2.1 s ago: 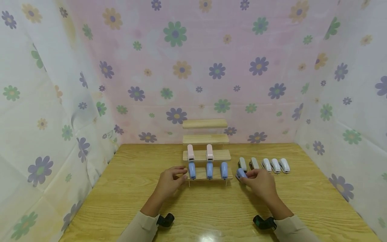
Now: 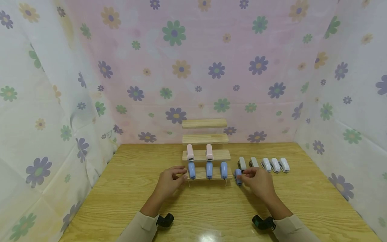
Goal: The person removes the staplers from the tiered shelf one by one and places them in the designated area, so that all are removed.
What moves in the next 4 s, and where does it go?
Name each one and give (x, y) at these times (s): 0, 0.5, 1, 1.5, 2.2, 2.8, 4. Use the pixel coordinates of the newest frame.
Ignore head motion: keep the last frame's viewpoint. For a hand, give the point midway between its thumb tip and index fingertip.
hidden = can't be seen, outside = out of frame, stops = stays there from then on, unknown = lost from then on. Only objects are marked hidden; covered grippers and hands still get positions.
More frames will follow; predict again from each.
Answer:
right hand: (244, 176) (244, 173) (242, 169) (231, 158) (217, 154) (214, 156) (212, 156)

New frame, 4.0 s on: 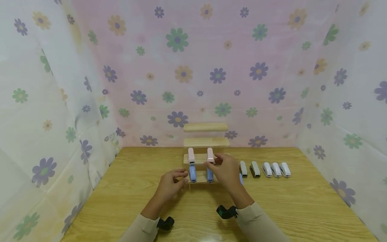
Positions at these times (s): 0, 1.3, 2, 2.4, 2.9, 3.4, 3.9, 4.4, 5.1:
pink stapler: (210, 156) (220, 155) (232, 157) (238, 160) (245, 164) (250, 170) (252, 177) (250, 179) (249, 180)
right hand: (213, 159) (225, 159) (237, 161) (243, 164) (250, 169) (255, 175) (257, 181) (255, 185) (254, 188)

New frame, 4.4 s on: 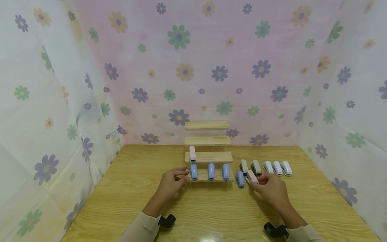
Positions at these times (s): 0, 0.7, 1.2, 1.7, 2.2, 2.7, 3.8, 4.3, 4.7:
right hand: (257, 184) (255, 186) (255, 186) (255, 180) (249, 167) (238, 157) (208, 153) (200, 152) (197, 154)

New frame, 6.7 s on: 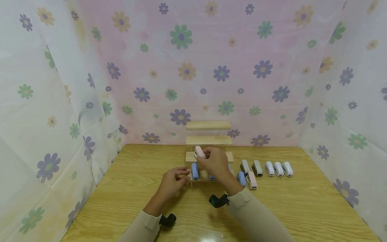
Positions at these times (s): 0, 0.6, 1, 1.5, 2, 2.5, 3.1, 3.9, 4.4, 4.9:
pink stapler: (200, 153) (207, 154) (216, 156) (224, 159) (232, 160) (243, 162) (257, 167) (263, 175) (263, 178) (263, 179)
right hand: (203, 156) (211, 158) (219, 160) (227, 162) (236, 164) (247, 165) (260, 170) (268, 180) (268, 185) (268, 186)

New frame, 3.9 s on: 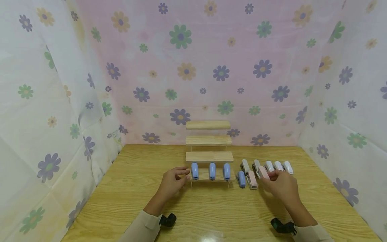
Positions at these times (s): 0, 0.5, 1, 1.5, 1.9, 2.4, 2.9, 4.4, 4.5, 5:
pink stapler: (263, 174) (263, 177) (263, 178) (263, 179) (263, 179) (264, 182) stops
right hand: (268, 179) (268, 185) (268, 186) (268, 186) (268, 185) (267, 177) (254, 168) (231, 173) stops

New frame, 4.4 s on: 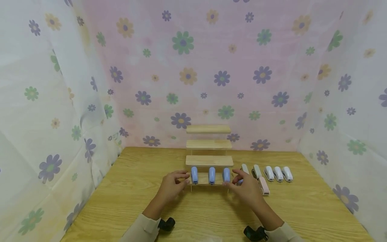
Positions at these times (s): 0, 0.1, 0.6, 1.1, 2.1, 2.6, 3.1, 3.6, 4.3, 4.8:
blue stapler: (227, 175) (227, 176) (228, 176) (229, 175) (232, 174) (244, 172) (257, 174) (268, 176) (276, 181) (277, 185)
right hand: (231, 177) (231, 177) (232, 177) (233, 179) (236, 178) (248, 177) (260, 178) (272, 180) (281, 184) (280, 189)

